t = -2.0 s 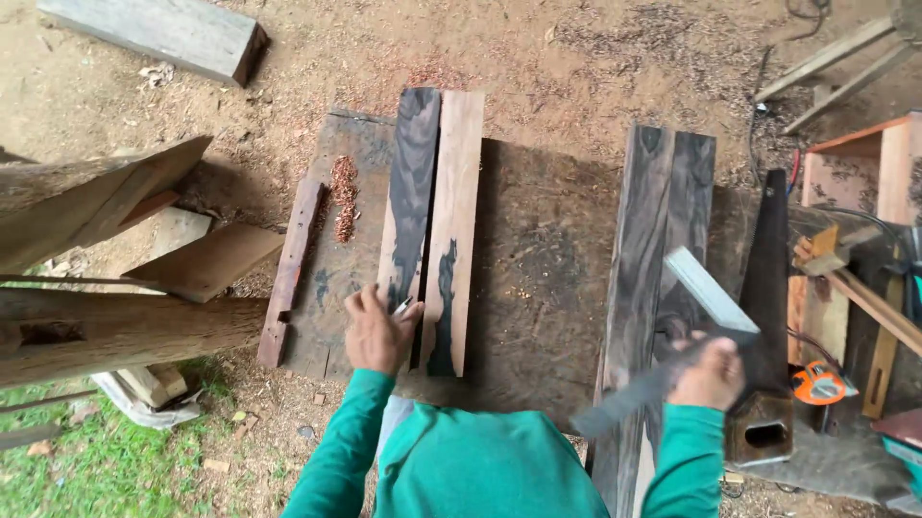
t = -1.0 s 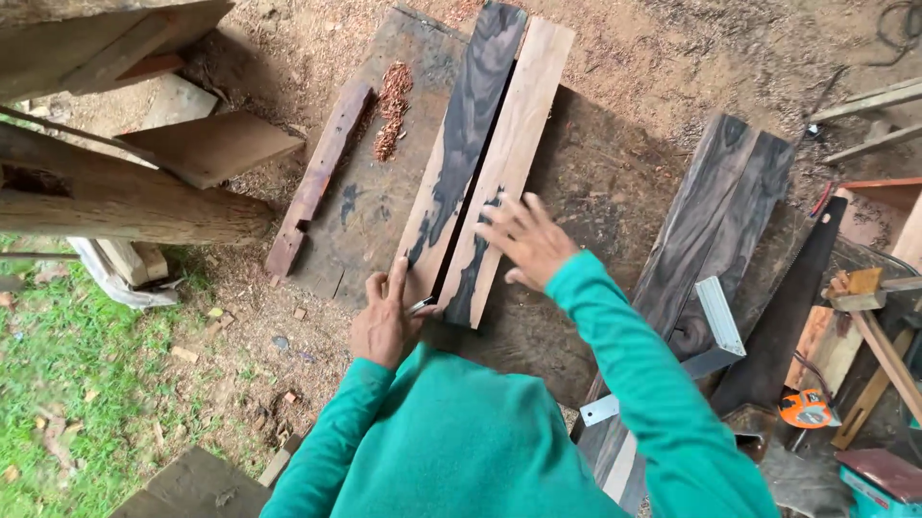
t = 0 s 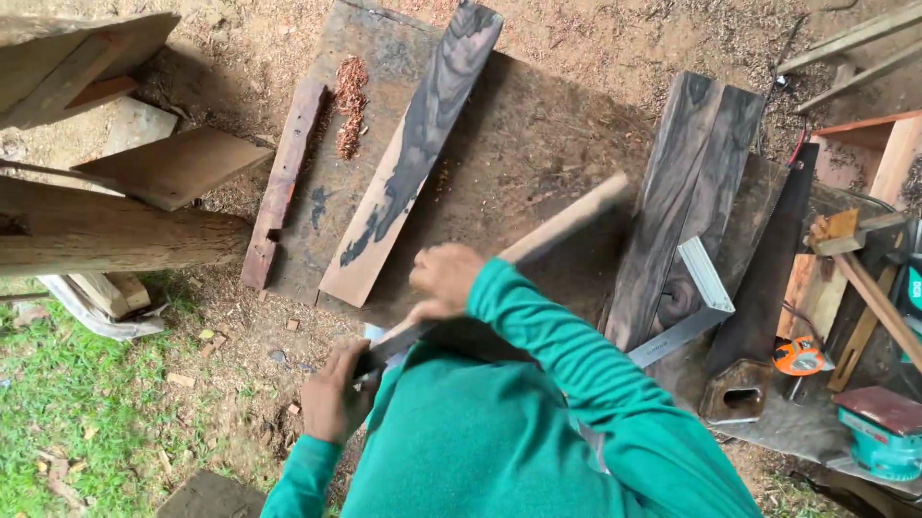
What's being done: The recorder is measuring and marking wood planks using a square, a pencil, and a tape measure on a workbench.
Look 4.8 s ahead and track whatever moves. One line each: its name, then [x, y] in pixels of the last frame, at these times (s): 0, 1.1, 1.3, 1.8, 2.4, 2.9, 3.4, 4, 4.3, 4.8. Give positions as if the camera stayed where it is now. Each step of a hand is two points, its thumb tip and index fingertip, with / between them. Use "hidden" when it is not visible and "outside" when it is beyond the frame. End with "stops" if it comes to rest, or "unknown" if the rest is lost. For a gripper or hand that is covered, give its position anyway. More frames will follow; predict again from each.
dark short plank with pale end: [411, 158] [396, 218] [370, 217] [467, 243] [503, 291] [498, 297] [479, 288] [496, 236] [493, 259] [450, 292]
short plank with one pale face: [493, 270] [463, 186] stops
silver marking pencil: [363, 380] hidden hidden [344, 374] [335, 379] [321, 369] [315, 361] [332, 317] [326, 336] [252, 373]
left hand: [369, 374]/[362, 334] [353, 356]/[366, 367] [307, 355]/[369, 357] [379, 407]/[355, 352] [343, 384]/[341, 373] [338, 364]/[346, 367] [335, 355]/[333, 342] [352, 319]/[349, 324] [347, 337]/[340, 340] [291, 374]/[284, 365]
right hand: [419, 318]/[426, 278] [453, 242]/[461, 200] [429, 207]/[427, 186] [463, 254]/[440, 254] [526, 291]/[509, 282] [520, 293]/[505, 284] [578, 269]/[592, 261] [715, 457]/[731, 458] [634, 503]/[636, 499] [437, 402]/[459, 370]

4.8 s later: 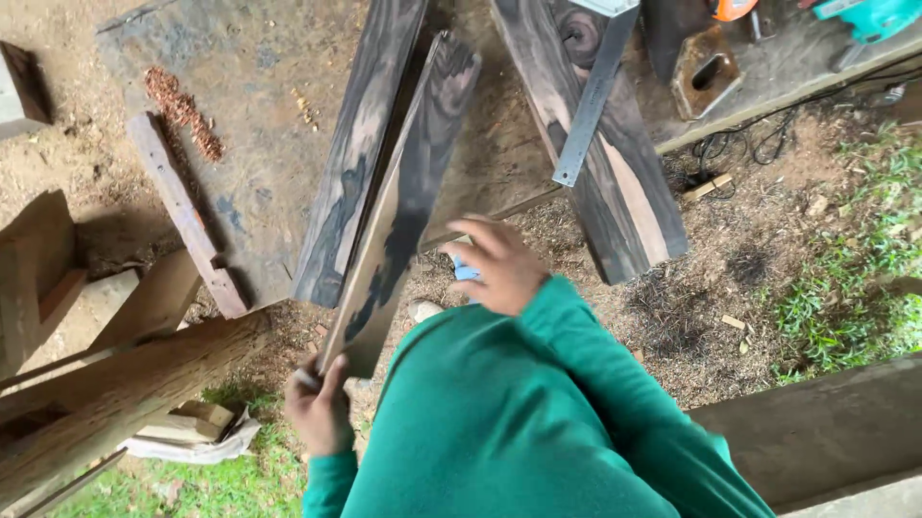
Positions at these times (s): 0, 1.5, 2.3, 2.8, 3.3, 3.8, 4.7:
dark short plank with pale end: [399, 206] [500, 199] [485, 244] [497, 246] [496, 261] [497, 262] [519, 287]
silver marking pencil: [307, 380] [328, 364] [300, 337] [316, 335] [324, 338] [333, 335] [359, 346]
left hand: [337, 359]/[328, 359] [371, 350]/[346, 326] [323, 330]/[327, 334] [343, 332]/[333, 309] [353, 335]/[340, 312] [358, 333]/[347, 311] [383, 349]/[370, 321]
right hand: [455, 288]/[445, 247] [576, 167]/[504, 168] [571, 223]/[516, 210] [596, 225]/[527, 195] [600, 239]/[521, 214] [599, 241]/[522, 217] [608, 273]/[565, 259]

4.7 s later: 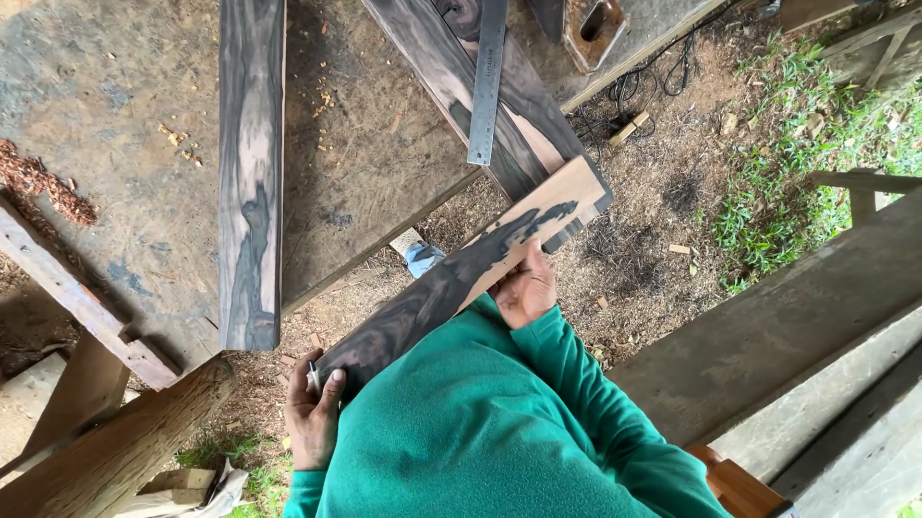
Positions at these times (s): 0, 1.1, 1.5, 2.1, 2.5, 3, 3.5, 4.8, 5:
dark short plank with pale end: [461, 278] [480, 283] [466, 279] [424, 238] [424, 240] [419, 255] [423, 248] [423, 238] [430, 237]
silver marking pencil: [314, 378] [336, 382] [338, 381] [278, 335] [284, 333] [270, 365] [278, 352] [271, 321] [343, 242]
left hand: [338, 375]/[322, 350] [358, 379]/[338, 354] [374, 386]/[313, 338] [316, 346]/[257, 300] [316, 341]/[250, 310] [300, 360]/[249, 342] [302, 353]/[244, 325] [315, 317]/[249, 294] [360, 229]/[376, 250]
right hand: [544, 242]/[502, 238] [629, 203]/[594, 194] [608, 185]/[582, 179] [580, 164]/[548, 166] [573, 191]/[588, 160] [558, 196]/[557, 177] [554, 194]/[554, 171] [562, 189]/[559, 177] [563, 181]/[558, 166]

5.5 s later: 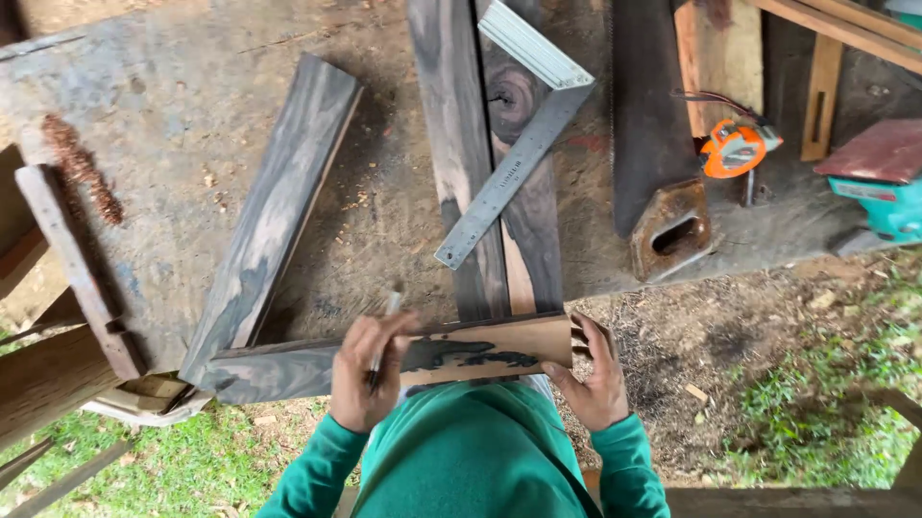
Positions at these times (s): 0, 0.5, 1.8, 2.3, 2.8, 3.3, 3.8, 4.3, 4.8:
dark short plank with pale end: [396, 358] [406, 353] [377, 388] [469, 361] [437, 366] [452, 349] [433, 354] [409, 336] [424, 315]
short plank with one pale face: [274, 223] [286, 205] [296, 246] [395, 326] [436, 316] [425, 295] [385, 316] [385, 316] [413, 298]
silver marking pencil: [388, 319] [212, 228] [222, 281] [332, 307] [373, 291] [380, 273] [323, 358] [280, 337] [210, 305]
left hand: [399, 332]/[406, 312] [300, 268]/[242, 237] [266, 302]/[243, 261] [338, 363]/[349, 313] [380, 346]/[390, 297] [392, 317]/[396, 282] [347, 409]/[335, 370] [324, 361]/[309, 344] [281, 351]/[240, 316]
right hand: [546, 362]/[578, 310] [537, 380]/[575, 301] [382, 410]/[372, 381] [464, 369]/[471, 349] [470, 388]/[453, 366] [478, 360]/[463, 357] [466, 365]/[444, 350] [514, 336]/[611, 302] [550, 307]/[614, 249]

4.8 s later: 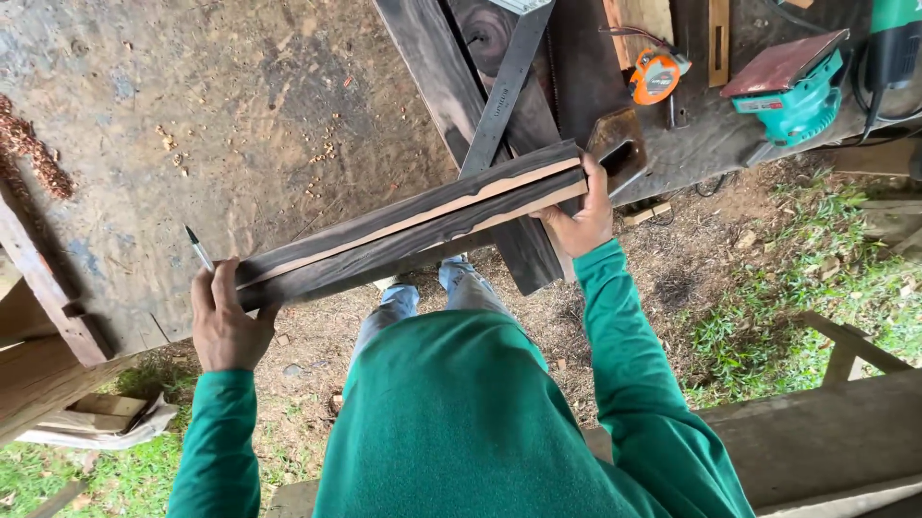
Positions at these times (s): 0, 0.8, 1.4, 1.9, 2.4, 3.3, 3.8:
metal try square: [516, 69] [516, 69] [516, 69] outside [832, 22] [760, 238] [587, 110]
dark short plank with pale end: [415, 243] [413, 245] [423, 232] [404, 231] [422, 224] [407, 215] [398, 216]
short plank with one pale face: [406, 216] [404, 218] [412, 208] [391, 187] [406, 178] [396, 193] [388, 190]
silver marking pencil: [200, 250] [208, 273] [204, 309] [307, 192] [372, 141] [167, 316] [177, 298]
left hand: [278, 296]/[234, 259] [276, 295]/[224, 268] [264, 293]/[208, 289] [359, 262]/[328, 212] [425, 240]/[391, 161] [212, 298]/[200, 287] [232, 279]/[199, 266]
right hand: [533, 209]/[582, 146] [535, 212]/[580, 147] [573, 26]/[601, 2] outside outside [705, 201]/[731, 153] [567, 145]/[593, 92]

